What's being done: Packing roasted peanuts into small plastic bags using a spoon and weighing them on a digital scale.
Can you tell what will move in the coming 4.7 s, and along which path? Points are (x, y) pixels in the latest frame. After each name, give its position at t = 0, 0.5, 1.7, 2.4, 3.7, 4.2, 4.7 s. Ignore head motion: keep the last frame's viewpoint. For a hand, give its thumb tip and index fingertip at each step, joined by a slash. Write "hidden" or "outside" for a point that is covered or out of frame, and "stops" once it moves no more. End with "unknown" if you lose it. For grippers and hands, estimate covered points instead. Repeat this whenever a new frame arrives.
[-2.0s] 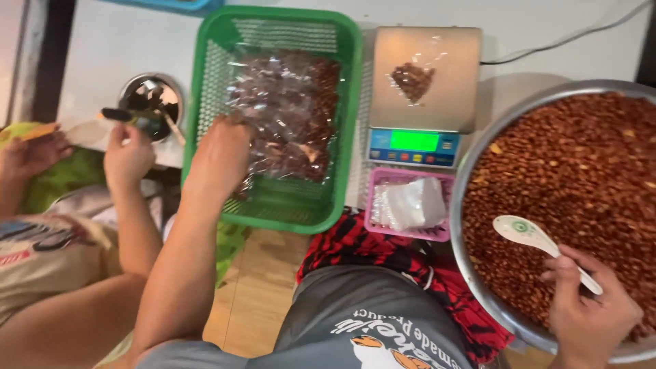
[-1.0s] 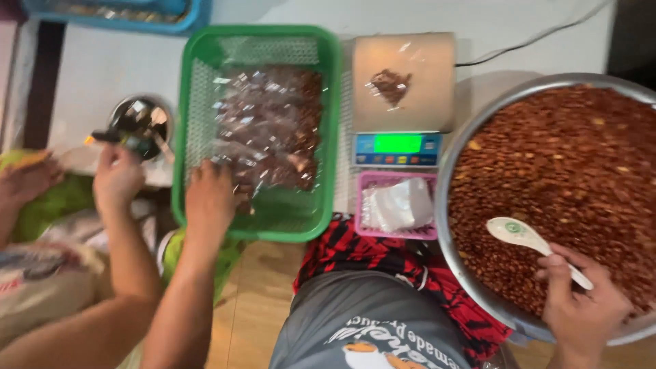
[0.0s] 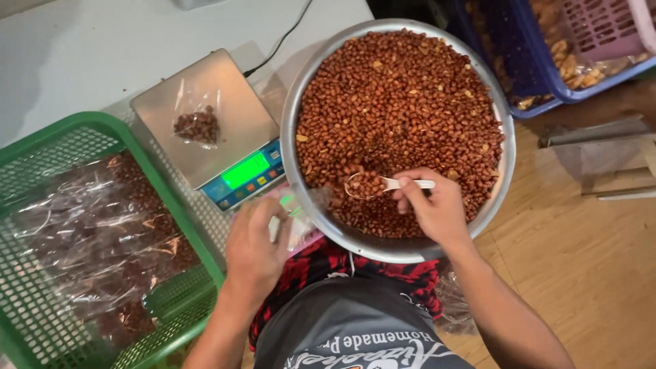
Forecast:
white plastic spoon: (385, 184) (443, 186) (417, 174) (380, 171) (391, 178) (453, 180) (432, 186)
small clear bag of peanuts: (197, 122) (197, 122) hidden (141, 305) stops
small clear bag of peanuts: (299, 205) (359, 195) (211, 116) (204, 117) stops
small clear bag of peanuts: hidden hidden hidden hidden (289, 207) (360, 202) (391, 200)
left hand: (291, 211)/(284, 203) (350, 184)/(356, 180) (196, 103)/(192, 104) (128, 319)/(127, 309) (286, 211)/(273, 196) (362, 196)/(360, 192) (397, 205)/(394, 182)
right hand: (404, 182)/(396, 179) (466, 181)/(455, 177) (434, 182)/(434, 173) (396, 172)/(396, 166) (409, 175)/(402, 173) (476, 175)/(465, 172) (450, 188)/(439, 188)

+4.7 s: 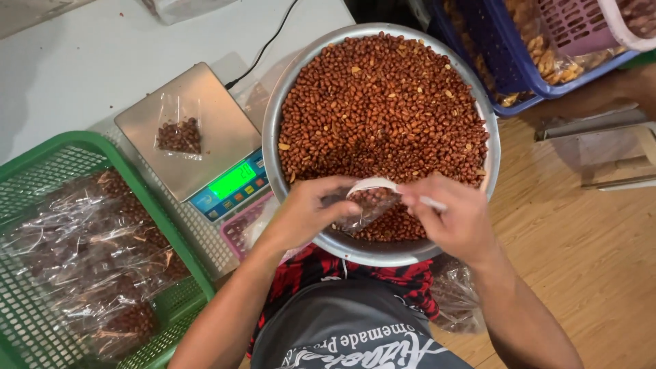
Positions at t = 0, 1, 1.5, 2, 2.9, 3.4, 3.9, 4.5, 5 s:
white plastic spoon: (394, 191) (361, 183) hidden hidden hidden (359, 200) (348, 193) (351, 184) (361, 184)
small clear bag of peanuts: (179, 132) (278, 171) (335, 194) (351, 204) (354, 216) (231, 227) (158, 298) (136, 316) (136, 316)
small clear bag of peanuts: (367, 205) (190, 134) (183, 134) stops
left hand: (361, 211)/(361, 188) (166, 124)/(135, 99) (347, 213)/(320, 155) (351, 203)/(355, 185) (354, 196)/(358, 189) (218, 243)/(219, 225) (139, 310)/(130, 307) (240, 233)/(228, 230) (238, 221)/(231, 229)
right hand: (411, 192)/(401, 193) (376, 181)/(376, 175) (363, 216)/(347, 203) (371, 211)/(355, 202) (375, 207)/(360, 192) (376, 200)/(368, 175) (363, 189)/(356, 174) (366, 183)/(360, 170) (370, 182)/(370, 181)

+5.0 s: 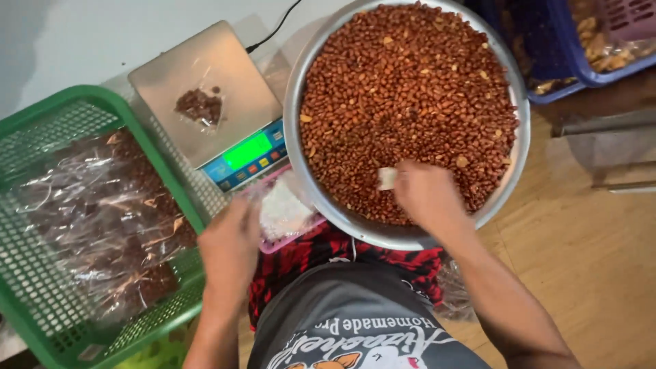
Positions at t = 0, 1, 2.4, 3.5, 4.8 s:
white plastic spoon: (390, 178) (472, 194) (388, 174) (411, 166) (475, 177)
small clear bag of peanuts: (201, 105) (201, 105) (128, 160) (358, 194) hidden
small clear bag of peanuts: (249, 203) (380, 189) (222, 107) stops
left hand: (261, 205)/(252, 212) (383, 178)/(379, 172) (131, 174)/(103, 150) (365, 220)/(355, 158) (278, 213)/(265, 210)
right hand: (401, 177)/(400, 175) (494, 189)/(483, 185) (404, 178)/(405, 170) (444, 196)/(429, 182) (494, 182)/(496, 170)

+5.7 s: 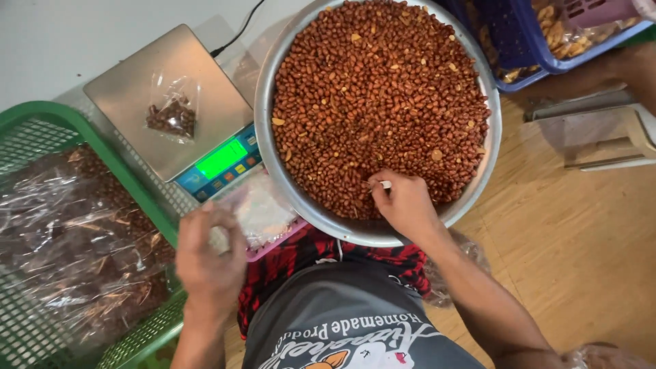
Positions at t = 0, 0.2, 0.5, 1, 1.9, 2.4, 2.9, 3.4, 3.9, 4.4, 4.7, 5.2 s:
white plastic spoon: (383, 184) (377, 180) (414, 175) (410, 165) (380, 177) (382, 178) (423, 151) (413, 161) (387, 175) hidden hidden hidden
small clear bag of peanuts: (173, 114) (173, 114) (173, 114) (173, 114) (145, 89) (274, 183) (345, 184) (213, 139) (169, 122) stops
small clear bag of peanuts: (221, 232) (290, 200) (335, 187) (365, 172) (182, 116) (176, 118) (176, 118) (176, 118) (133, 90) (341, 189) (350, 191) (354, 199)
left hand: (234, 217)/(234, 221) (282, 197)/(287, 198) (325, 171)/(333, 170) (379, 193)/(374, 160) (157, 101)/(136, 76) (285, 198)/(226, 128) (356, 210)/(351, 153) (233, 149)/(234, 154) (148, 119)/(130, 99) (361, 211)/(355, 163) (363, 200)/(366, 174) (355, 197)/(362, 179)
right hand: (379, 188)/(372, 186) (391, 177)/(383, 174) (434, 171)/(425, 168) (426, 177)/(418, 173) (395, 179)/(394, 171) (398, 178)/(395, 171) (442, 155)/(436, 153) (433, 172)/(430, 163) (405, 185)/(400, 171) (375, 215)/(360, 201) (382, 208)/(365, 197) (377, 209)/(360, 194)

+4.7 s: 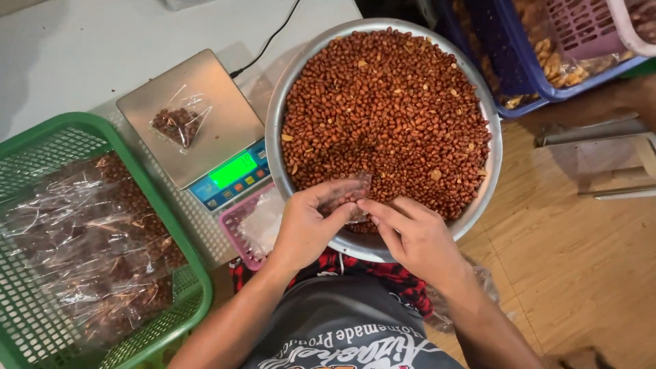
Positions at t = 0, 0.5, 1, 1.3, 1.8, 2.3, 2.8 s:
white plastic spoon: hidden hidden (361, 200) (365, 200) (349, 193) (351, 193) (387, 182)
small clear bag of peanuts: (180, 123) (180, 123) (180, 123) (180, 123) (49, 250) (126, 280) hidden
small clear bag of peanuts: (348, 199) (353, 206) (318, 201) (190, 105) (174, 133) stops
left hand: (359, 207)/(363, 182) (352, 204)/(359, 187) (306, 185)/(317, 197) (183, 88)/(177, 97) (63, 259)/(66, 255) (143, 287)/(138, 290) (275, 214)/(270, 214)
right hand: (376, 215)/(360, 204) (372, 216)/(356, 201) (370, 208)/(362, 180) (379, 203)/(372, 180) (366, 193)/(359, 176) (367, 193)/(362, 177) (398, 182)/(399, 180)

